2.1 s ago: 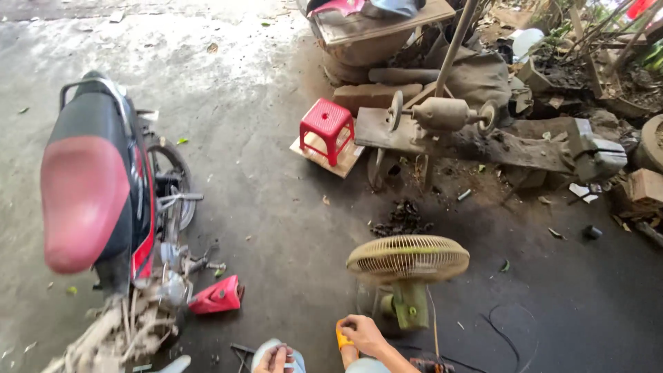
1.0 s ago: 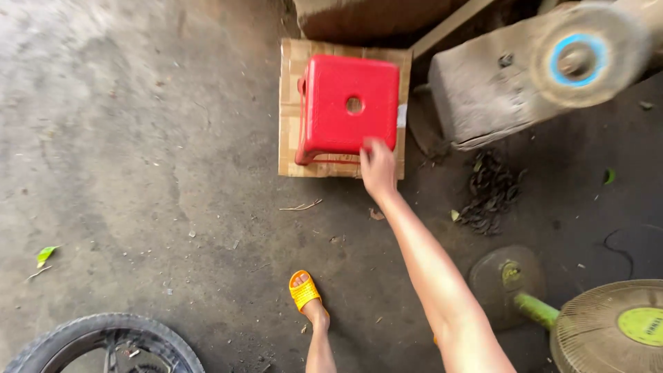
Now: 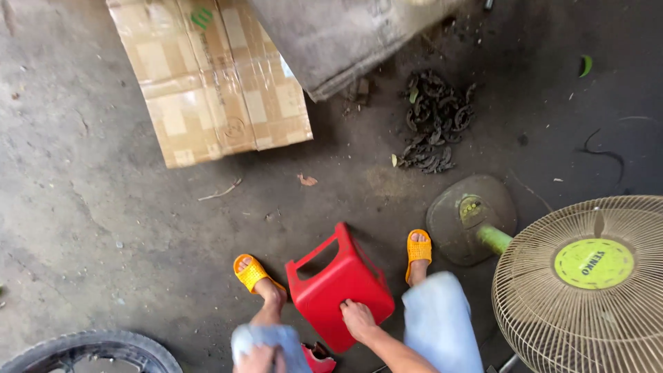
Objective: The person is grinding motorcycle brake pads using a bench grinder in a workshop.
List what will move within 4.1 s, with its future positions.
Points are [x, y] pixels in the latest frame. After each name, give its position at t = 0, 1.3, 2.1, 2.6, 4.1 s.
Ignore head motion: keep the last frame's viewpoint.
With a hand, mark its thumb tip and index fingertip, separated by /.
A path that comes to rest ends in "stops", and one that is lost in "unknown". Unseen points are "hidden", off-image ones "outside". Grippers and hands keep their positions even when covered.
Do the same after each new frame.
red plastic stool: [340, 290] [311, 303] stops
taped folded cardboard sheet: [212, 83] [212, 83] [212, 83] [238, 94] [218, 267]
left hand: [273, 365]/[271, 361] [251, 249]/[246, 235] [293, 266]/[288, 250] [286, 234]/[278, 221] outside/[154, 316]
right hand: [347, 320]/[345, 309] [449, 236]/[468, 229] [415, 226]/[422, 220] [308, 136]/[334, 125] [425, 306]/[406, 296]

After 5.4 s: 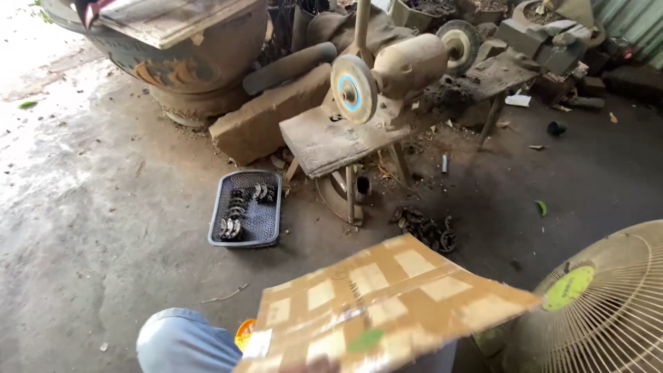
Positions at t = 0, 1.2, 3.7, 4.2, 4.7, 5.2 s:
taped folded cardboard sheet: [378, 308] [341, 231] [326, 261] [326, 261] [326, 261] [323, 280]
plain brown cardboard sheet: hidden [350, 304] hidden hidden [295, 301] [295, 301]
left hand: outside/[312, 363] [301, 278]/[321, 252] [263, 252]/[264, 252] unknown
right hand: [368, 348]/[359, 336] [368, 291]/[373, 297] unknown

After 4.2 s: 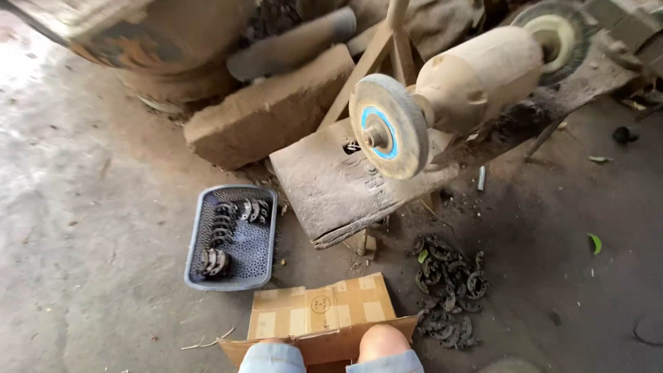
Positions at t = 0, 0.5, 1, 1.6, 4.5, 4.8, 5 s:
taped folded cardboard sheet: [323, 319] [323, 319] [314, 347] [339, 324] [331, 307] stops
blue plastic basket of brake shoes: [232, 237] [232, 237] [232, 237] [232, 237] [223, 334] [233, 331] [234, 329]

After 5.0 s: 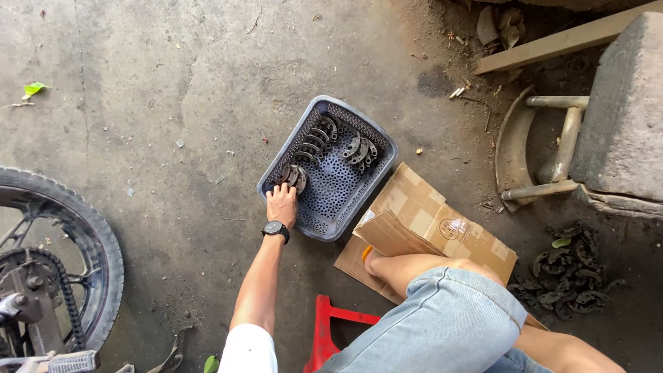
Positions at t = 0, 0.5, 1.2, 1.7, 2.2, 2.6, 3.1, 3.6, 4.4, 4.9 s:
taped folded cardboard sheet: [433, 223] [433, 223] [450, 272] [507, 298] stops
blue plastic basket of brake shoes: [327, 168] [330, 167] [350, 189] stops
left hand: [293, 195]/[292, 193] [290, 194]/[289, 189] [489, 311]/[497, 298] outside outside/[625, 372] outside outside outside outside outside

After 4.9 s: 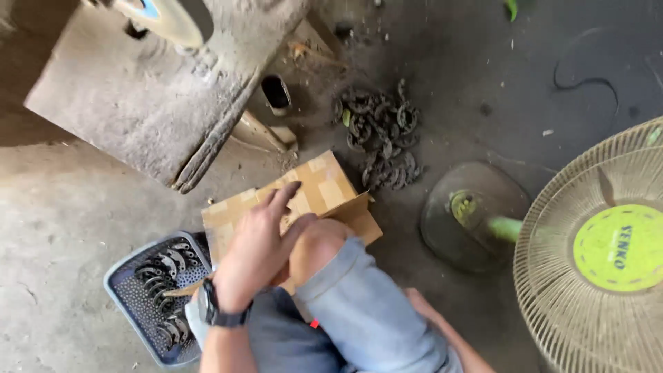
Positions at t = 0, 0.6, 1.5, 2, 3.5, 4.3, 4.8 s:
taped folded cardboard sheet: [295, 202] [295, 202] [297, 205] [301, 204] [291, 245] stops
curved dark brake shoe: hidden hidden [380, 258] [379, 262] [376, 166] [269, 150] [240, 115]
left hand: [310, 221]/[295, 183] [309, 226]/[294, 202] [283, 213]/[279, 215] [288, 213]/[288, 213] [351, 215]/[343, 204] [267, 167]/[261, 174] [230, 137]/[228, 135]
right hand: outside/[411, 345] [392, 324]/[388, 315] [380, 248]/[377, 250] [376, 252]/[373, 254] [395, 159]/[393, 152] [279, 133]/[277, 137] [260, 105]/[255, 102]

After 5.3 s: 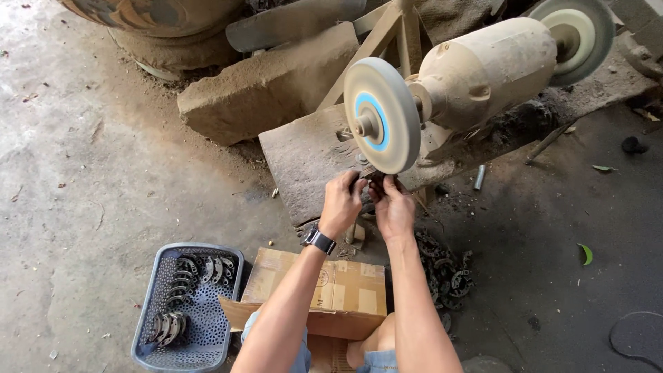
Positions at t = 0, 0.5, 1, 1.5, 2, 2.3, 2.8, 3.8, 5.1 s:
left hand: [362, 180]/[360, 175] [367, 180]/[365, 176] [366, 179]/[364, 174] [373, 182]/[370, 176] [363, 191]/[360, 184] [364, 193]/[360, 187] [370, 195]/[369, 190] [364, 185]/[360, 179] [363, 190]/[359, 183]

